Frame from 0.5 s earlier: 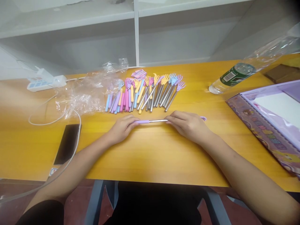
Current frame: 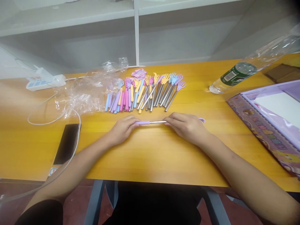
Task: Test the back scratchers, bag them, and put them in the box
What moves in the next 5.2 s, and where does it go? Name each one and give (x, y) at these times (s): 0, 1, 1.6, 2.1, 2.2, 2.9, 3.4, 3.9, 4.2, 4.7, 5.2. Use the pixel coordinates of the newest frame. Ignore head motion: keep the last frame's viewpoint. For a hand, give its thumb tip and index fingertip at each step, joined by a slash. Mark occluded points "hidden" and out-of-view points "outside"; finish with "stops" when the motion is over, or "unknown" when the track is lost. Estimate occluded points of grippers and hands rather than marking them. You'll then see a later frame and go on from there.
purple telescopic back scratcher: (167, 122) (165, 125) (164, 127) (164, 128) (164, 128) (163, 128) (158, 116) (158, 118) (157, 118) (149, 123) (148, 125)
left hand: (139, 124)/(141, 123) (140, 127)/(144, 126) (142, 129)/(145, 128) (143, 130)/(146, 129) (143, 130)/(146, 129) (143, 131)/(146, 129) (138, 121)/(137, 126) (139, 124)/(139, 127) (139, 123)/(139, 127) (139, 127)/(139, 126) (141, 128)/(137, 129)
right hand: (167, 123)/(165, 120) (163, 126)/(160, 124) (161, 128)/(158, 127) (161, 129)/(157, 128) (161, 129)/(157, 128) (160, 129)/(157, 128) (174, 113)/(173, 108) (171, 114)/(170, 114) (171, 114)/(170, 114) (165, 120)/(165, 120) (159, 125)/(159, 125)

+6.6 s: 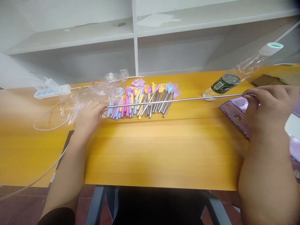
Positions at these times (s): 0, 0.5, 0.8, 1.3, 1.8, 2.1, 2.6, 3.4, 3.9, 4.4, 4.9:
purple telescopic back scratcher: (176, 101) (188, 99) (189, 106) (191, 101) (190, 101) (184, 101) (170, 106) (162, 113) (159, 121) (154, 129) (151, 133)
left hand: (107, 108)/(107, 109) (110, 108)/(109, 109) (112, 111)/(112, 108) (111, 110)/(112, 108) (112, 111)/(112, 109) (112, 111)/(113, 109) (118, 114)/(119, 112) (128, 121)/(128, 119) (138, 128)/(138, 128) (142, 132)/(143, 132) (145, 135)/(146, 134)

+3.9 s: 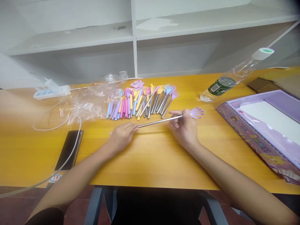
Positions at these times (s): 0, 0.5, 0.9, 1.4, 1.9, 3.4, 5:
purple telescopic back scratcher: (157, 122) (153, 130) (149, 134) (145, 130) (148, 127) (175, 104) (186, 103)
left hand: (137, 129)/(137, 129) (141, 133)/(142, 133) (144, 136)/(144, 135) (141, 134)/(142, 132) (140, 130)/(139, 130) (114, 110)/(114, 110) (108, 111)/(109, 109)
right hand: (187, 108)/(171, 114) (177, 115)/(162, 120) (162, 125)/(147, 130) (155, 126)/(161, 136) (161, 118)/(169, 128) (229, 95)/(237, 106) (258, 96)/(257, 104)

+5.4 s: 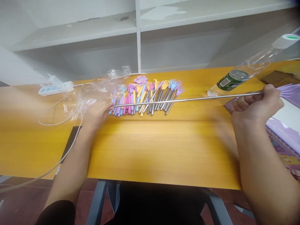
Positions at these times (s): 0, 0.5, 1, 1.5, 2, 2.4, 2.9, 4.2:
purple telescopic back scratcher: (192, 99) (181, 102) (169, 110) (168, 111) (167, 114) (163, 116) (163, 119) (154, 130)
left hand: (113, 108)/(114, 106) (118, 110)/(119, 108) (128, 116)/(129, 113) (129, 117)/(130, 115) (131, 120)/(133, 119) (136, 122)/(137, 121) (139, 124)/(139, 123) (150, 133)/(150, 130)
right hand: (263, 92)/(263, 101) (237, 93)/(237, 106) (211, 95)/(215, 113) (212, 95)/(213, 114) (203, 98)/(206, 114) (194, 100)/(197, 117) (189, 104)/(193, 120) (164, 119)/(169, 132)

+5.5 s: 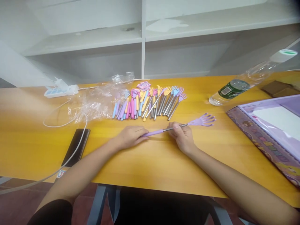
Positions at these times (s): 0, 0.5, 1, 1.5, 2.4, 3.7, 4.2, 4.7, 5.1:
purple telescopic back scratcher: (172, 128) (166, 128) (166, 132) (165, 133) (168, 134) (174, 137) (174, 138) (166, 145) (168, 145)
clear plastic sleeve bag: hidden hidden hidden (96, 96) (119, 113) (133, 113) (132, 112) (134, 113) (130, 111)
left hand: (148, 138)/(148, 135) (148, 144)/(145, 144) (128, 119)/(130, 120) (101, 92)/(102, 88) (135, 126)/(133, 127) (150, 135)/(147, 135) (146, 131)/(145, 133) (142, 127)/(151, 130) (133, 118)/(144, 120)
right hand: (174, 123)/(178, 135) (169, 123)/(170, 131) (167, 122)/(168, 131) (167, 123)/(167, 130) (169, 122)/(169, 130) (167, 122)/(163, 126) (168, 130)/(163, 131) (152, 141)/(154, 139) (162, 136)/(158, 141)

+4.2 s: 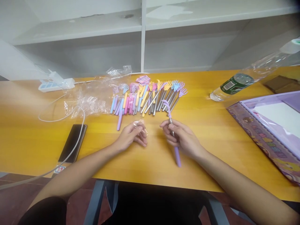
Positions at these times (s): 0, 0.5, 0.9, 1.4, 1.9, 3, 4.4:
purple telescopic back scratcher: (173, 134) (164, 141) (166, 141) (160, 151) (159, 150) (151, 142) (147, 132)
clear plastic sleeve bag: (130, 108) (132, 108) (128, 106) (129, 105) (129, 105) (127, 104) (120, 98)
left hand: (144, 127)/(143, 129) (141, 123)/(149, 126) (131, 113)/(142, 116) (139, 122)/(144, 120) (146, 130)/(149, 125) (142, 127)/(147, 123) (140, 124)/(138, 118)
right hand: (167, 125)/(162, 127) (150, 137)/(152, 135) (160, 132)/(156, 137) (152, 140)/(149, 145) (152, 141)/(151, 150) (150, 144)/(148, 152) (152, 140)/(150, 145)

